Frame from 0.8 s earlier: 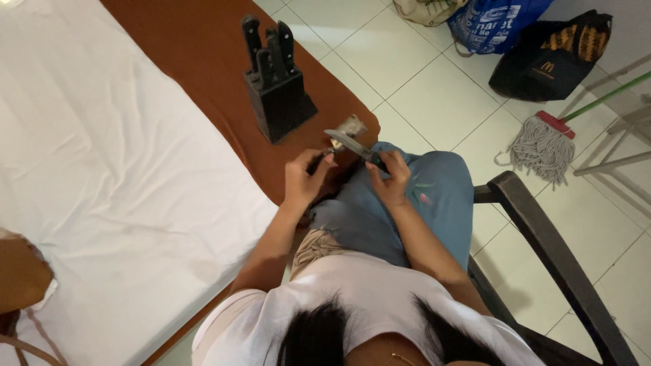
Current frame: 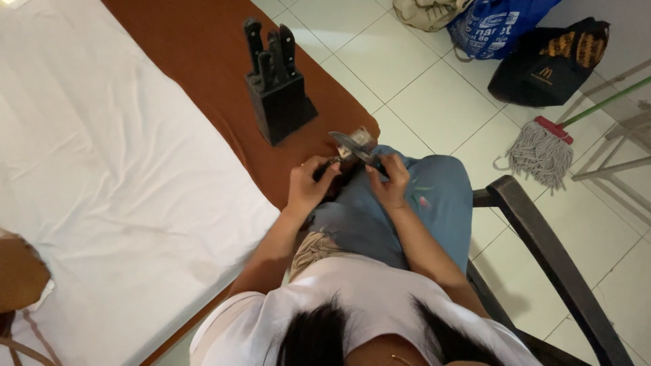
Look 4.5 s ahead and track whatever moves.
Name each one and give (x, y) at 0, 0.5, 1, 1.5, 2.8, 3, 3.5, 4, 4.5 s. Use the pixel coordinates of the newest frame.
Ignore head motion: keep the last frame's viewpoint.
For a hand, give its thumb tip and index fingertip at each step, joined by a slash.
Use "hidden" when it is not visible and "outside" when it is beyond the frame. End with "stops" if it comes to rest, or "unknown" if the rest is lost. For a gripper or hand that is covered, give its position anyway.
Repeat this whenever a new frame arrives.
metal knife sharpener with black handle: (344, 154) (332, 145) (332, 145) (337, 150) (338, 155) (327, 148) (345, 166) (325, 152) (349, 170)
left hand: (340, 161)/(334, 160) (328, 157)/(322, 156) (327, 153)/(324, 156) (332, 160)/(330, 160) (333, 162)/(331, 164) (321, 159)/(320, 162) (340, 175)/(336, 173) (320, 164)/(319, 166) (345, 179)/(339, 175)
right hand: (368, 163)/(376, 161) (368, 160)/(375, 159) (367, 165)/(374, 162) (364, 164)/(371, 161) (364, 167)/(369, 165) (363, 168)/(368, 166) (363, 170)/(368, 171) (361, 171)/(367, 170) (365, 175)/(370, 175)

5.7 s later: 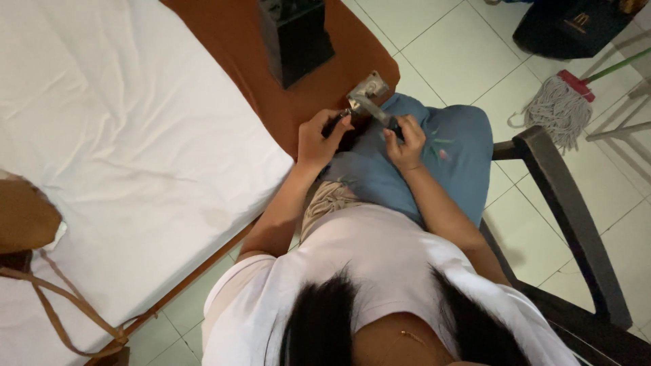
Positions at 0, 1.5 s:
black-handled kitchen knife: (378, 113) (370, 93)
right hand: (387, 126)/(388, 121) (379, 108)/(391, 108)

